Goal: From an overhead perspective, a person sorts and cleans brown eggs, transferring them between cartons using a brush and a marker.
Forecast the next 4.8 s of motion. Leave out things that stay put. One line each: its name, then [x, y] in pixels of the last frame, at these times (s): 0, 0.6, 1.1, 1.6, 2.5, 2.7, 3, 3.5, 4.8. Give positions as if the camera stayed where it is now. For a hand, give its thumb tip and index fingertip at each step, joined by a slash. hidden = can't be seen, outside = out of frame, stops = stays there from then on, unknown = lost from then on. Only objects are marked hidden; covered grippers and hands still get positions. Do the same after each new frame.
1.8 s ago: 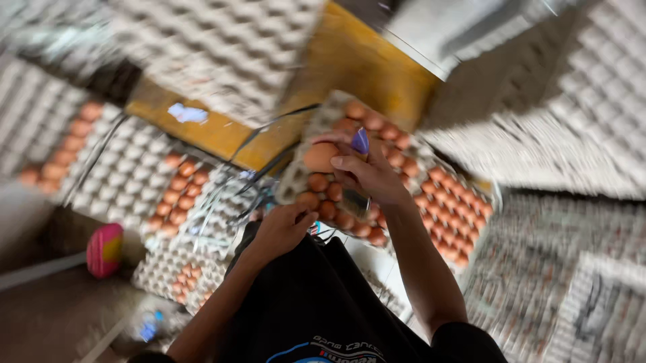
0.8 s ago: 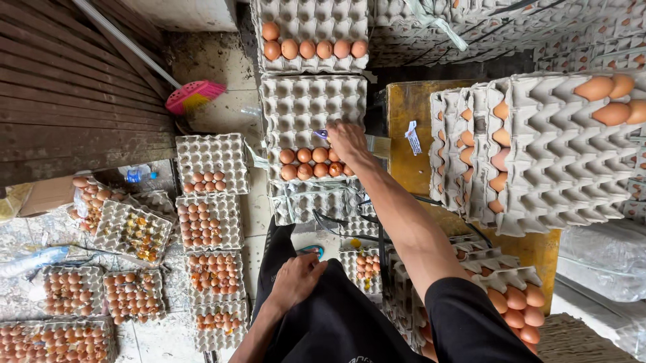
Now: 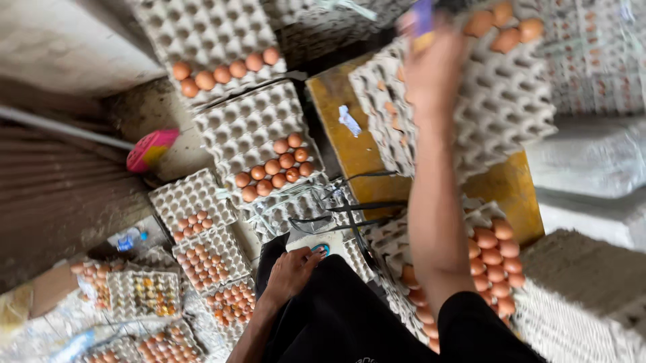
purple-handled paintbrush: [423, 32] [466, 11] [525, 47] [613, 351] [526, 311] [532, 305] [567, 350] [595, 342] outside
brown egg: [502, 13] [505, 19] [509, 25] [619, 309] [525, 291] [530, 297] [534, 301] stops
left hand: [322, 254]/[310, 267] [344, 247]/[334, 256] [340, 242]/[329, 254] [417, 254]/[400, 257] [442, 268]/[428, 263] [440, 263]/[427, 262] [432, 256]/[424, 256] [426, 346]/[412, 344] [410, 330]/[416, 322]
right hand: [408, 26]/[414, 27] [448, 25]/outside [488, 37]/[528, 14] [604, 317]/[636, 293] [516, 291]/[528, 288] [520, 297]/[532, 294] [592, 335]/[578, 337] [623, 337]/[593, 332] [482, 362]/outside

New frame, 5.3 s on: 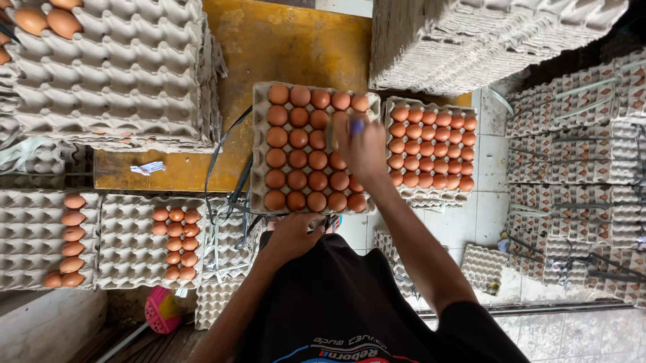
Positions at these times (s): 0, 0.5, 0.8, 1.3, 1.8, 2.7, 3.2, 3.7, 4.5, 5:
purple-handled paintbrush: [346, 129] [318, 104] [325, 191] [296, 165] [303, 75] [328, 193] [376, 172] [260, 167] [379, 142] [346, 120]
left hand: [323, 227]/[325, 216] [316, 225]/[320, 217] [311, 226]/[317, 217] [308, 223]/[312, 214] [302, 228]/[305, 220] [304, 219]/[307, 225] [263, 174]/[261, 178] stops
right hand: [328, 119]/[339, 133] [303, 92]/[317, 105] [318, 182]/[326, 189] [286, 161]/[292, 169] [300, 59]/[310, 82] [329, 206]/[328, 198] [378, 179]/[371, 175] [248, 177]/[263, 172] [377, 148]/[371, 139] [340, 133]/[342, 125]

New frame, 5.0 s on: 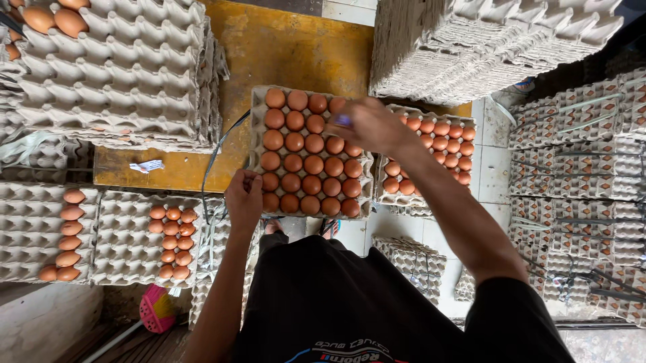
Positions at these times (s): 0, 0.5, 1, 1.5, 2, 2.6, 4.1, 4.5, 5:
purple-handled paintbrush: [339, 124] [297, 107] [378, 108] [409, 114] [395, 162] [398, 221] [262, 98] [254, 67] [257, 161]
left hand: [258, 178]/[258, 179] [259, 178]/[258, 179] [259, 178]/[257, 180] [259, 177]/[256, 180] [259, 177]/[256, 179] [258, 175]/[255, 177] [210, 203]/[215, 204] [217, 203]/[220, 207] [249, 188]/[241, 172]
right hand: [333, 137]/[336, 129] [289, 116]/[304, 117] [375, 116]/[378, 114] [401, 116]/[405, 125] [381, 160]/[387, 163] [391, 216]/[394, 220] [253, 89]/[263, 103] [248, 51]/[250, 75] [252, 143]/[258, 149]

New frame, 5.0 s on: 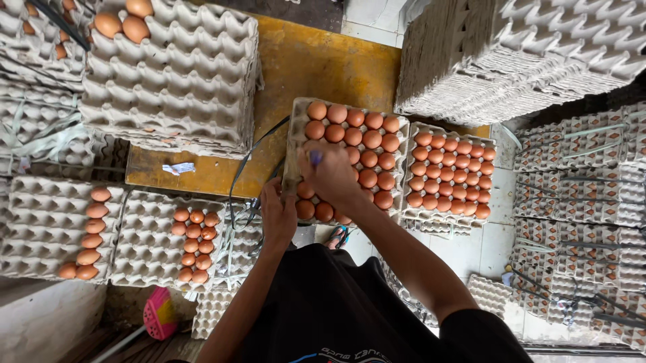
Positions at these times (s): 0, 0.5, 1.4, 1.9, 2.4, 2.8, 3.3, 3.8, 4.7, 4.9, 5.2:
purple-handled paintbrush: [302, 169] [423, 168] [416, 181] [469, 185] [543, 217] [518, 187] [509, 179] [517, 187] [511, 178] [511, 176] [532, 194]
brown egg: [391, 124] [391, 124] [393, 124] [449, 123] [522, 174] [504, 149] [494, 144] stops
cardboard tray of brown eggs: [346, 164] [346, 164] [349, 168] [397, 170] [479, 212] [465, 182] [458, 178] stops
brown egg: [387, 160] [388, 161] [390, 162] [448, 166] [525, 207] [508, 179] [498, 173] [500, 172] [493, 173] [490, 173] [508, 173]
left hand: [288, 196]/[280, 180] [290, 182]/[287, 175] [307, 147]/[293, 146] [369, 151]/[339, 140] [470, 202]/[435, 186] [459, 175]/[432, 162] [449, 165]/[421, 158] [433, 166]/[409, 161] stops
right hand: [299, 153]/[303, 158] [418, 149]/[413, 150] [405, 159]/[403, 168] [463, 167]/[457, 175] [535, 211]/[529, 218] [512, 181]/[506, 187] [502, 177]/[496, 181] [492, 180]/[504, 175] [494, 178]/[503, 174] [490, 173]/[499, 168] [517, 179]/[516, 166]

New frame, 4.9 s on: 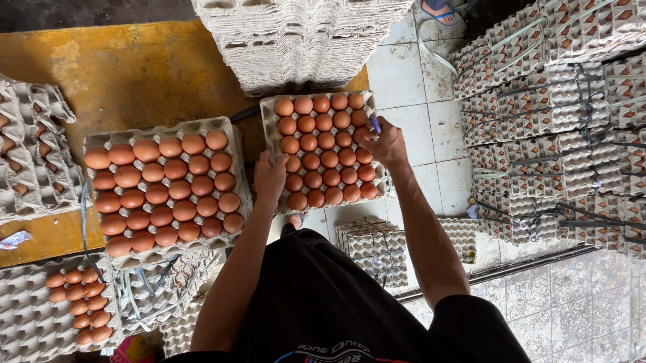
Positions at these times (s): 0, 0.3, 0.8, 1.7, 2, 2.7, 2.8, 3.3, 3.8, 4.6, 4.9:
purple-handled paintbrush: [380, 134] [397, 152] [383, 138] [236, 168] [204, 166] [184, 156] [172, 125] [195, 165] [173, 215] [183, 200] [132, 131]
brown egg: [361, 135] [373, 133] [363, 136] [350, 140] [345, 142] stops
left hand: [284, 154]/[270, 149] [284, 156]/[269, 149] [298, 171]/[273, 148] [131, 243]/[127, 247] [98, 265]/[92, 278] [147, 262]/[125, 282] [149, 259]/[128, 280] [150, 257]/[126, 282] [150, 255]/[125, 278] [149, 256]/[126, 280] [152, 249]/[132, 274]
right hand: [356, 138]/[367, 128] [375, 141]/[375, 124] [360, 141]/[372, 131] [241, 151]/[240, 158] [197, 161]/[205, 160] [168, 148]/[187, 155] [155, 123]/[167, 127] [180, 161]/[196, 170] [168, 218]/[167, 212] [171, 196]/[195, 204] [110, 128]/[131, 132]

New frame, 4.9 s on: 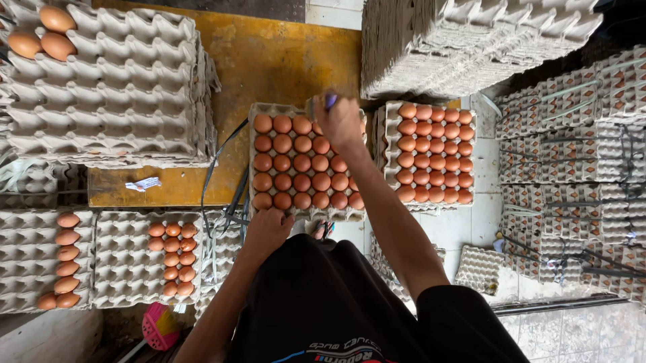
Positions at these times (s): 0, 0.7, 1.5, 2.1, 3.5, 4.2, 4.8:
purple-handled paintbrush: [321, 105] [352, 162] [381, 162] [380, 167] [391, 170] [389, 166] [344, 173]
brown egg: [283, 124] [292, 121] [305, 117] [314, 105] hidden hidden [284, 123]
left hand: [293, 210]/[277, 228] [304, 131]/[298, 116] [300, 115]/[311, 107] [307, 96]/[322, 95] [291, 125]/[296, 106] [296, 127]/[292, 113] [316, 215]/[297, 228]
right hand: [308, 99]/[318, 106] [357, 159]/[353, 162] [393, 154]/[387, 155] [391, 161]/[384, 161] [400, 164]/[395, 166] [393, 159]/[390, 161] [332, 170]/[340, 176]

